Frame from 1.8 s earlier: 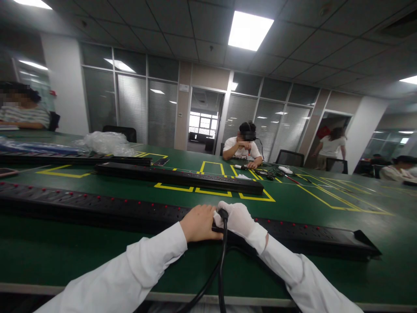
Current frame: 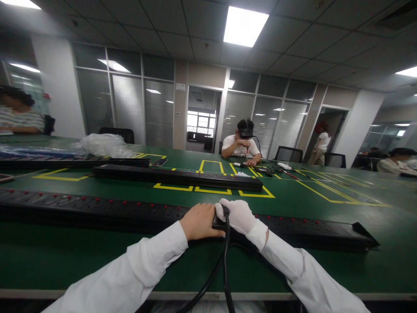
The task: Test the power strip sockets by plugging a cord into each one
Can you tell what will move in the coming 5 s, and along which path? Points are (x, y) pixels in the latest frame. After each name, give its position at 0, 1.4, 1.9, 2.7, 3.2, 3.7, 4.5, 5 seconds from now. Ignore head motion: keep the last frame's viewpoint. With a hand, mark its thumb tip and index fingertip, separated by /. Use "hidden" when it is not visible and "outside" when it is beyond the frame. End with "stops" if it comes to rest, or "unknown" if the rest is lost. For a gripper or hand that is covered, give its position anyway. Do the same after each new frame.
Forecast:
black power cord with plug: (225, 211) (224, 214) (224, 213) (226, 210) (226, 213) (239, 199) (242, 209) (237, 211)
right hand: (220, 207)/(223, 210) (217, 208)/(223, 208) (217, 211)/(224, 207) (218, 207)/(222, 207) (219, 208)/(222, 206) (228, 195)/(227, 200) (233, 204)/(237, 210) (229, 206)/(234, 209)

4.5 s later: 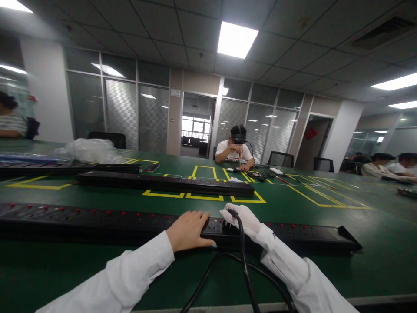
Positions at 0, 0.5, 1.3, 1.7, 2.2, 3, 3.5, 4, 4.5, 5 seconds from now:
black power cord with plug: (231, 216) (227, 217) (227, 226) (225, 225) (213, 224) (209, 225) (210, 223) (209, 229) (210, 226) (210, 223)
left hand: (216, 243)/(209, 218) (215, 243)/(209, 219) (219, 243)/(209, 221) (218, 240)/(209, 221) (206, 238)/(199, 221) (207, 238)/(204, 222) stops
right hand: (222, 211)/(227, 217) (219, 213)/(224, 215) (220, 222)/(223, 218) (220, 219)/(223, 217) (208, 218)/(215, 216) (205, 219)/(212, 218) (207, 217)/(209, 215) (206, 219)/(209, 220) (204, 221)/(210, 219) (204, 223)/(210, 217)

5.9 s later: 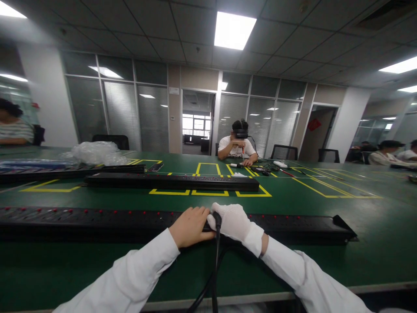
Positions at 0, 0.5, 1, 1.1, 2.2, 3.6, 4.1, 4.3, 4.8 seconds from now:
black power cord with plug: (217, 219) (217, 218) (217, 219) (217, 219) (220, 217) (220, 218) (220, 218) (221, 215) (237, 200)
right hand: (212, 215)/(217, 213) (211, 215)/(217, 212) (212, 215)/(217, 213) (212, 215)/(217, 213) (212, 212)/(217, 211) (213, 213)/(217, 211) (212, 215)/(217, 212) (212, 212)/(217, 211) (229, 193)/(228, 203)

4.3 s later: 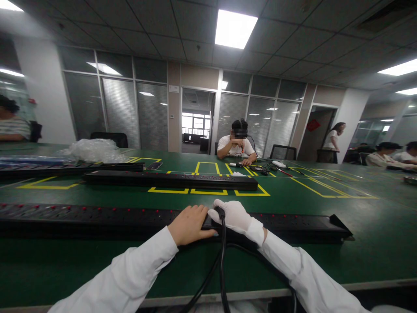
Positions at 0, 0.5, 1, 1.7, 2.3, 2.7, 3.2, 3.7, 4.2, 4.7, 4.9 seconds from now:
black power cord with plug: (220, 213) (236, 198) (232, 208) (230, 218) stops
left hand: (216, 232)/(208, 216) (217, 233)/(208, 215) (217, 232)/(208, 216) (217, 232)/(209, 215) (217, 232)/(207, 215) (217, 233)/(208, 215) (216, 232)/(208, 215) (217, 233)/(208, 216) (216, 232)/(208, 215) (231, 233)/(224, 214) (230, 233)/(225, 213)
right hand: (211, 210)/(216, 209) (228, 191)/(227, 202) (224, 206)/(229, 211) (223, 213)/(228, 211) stops

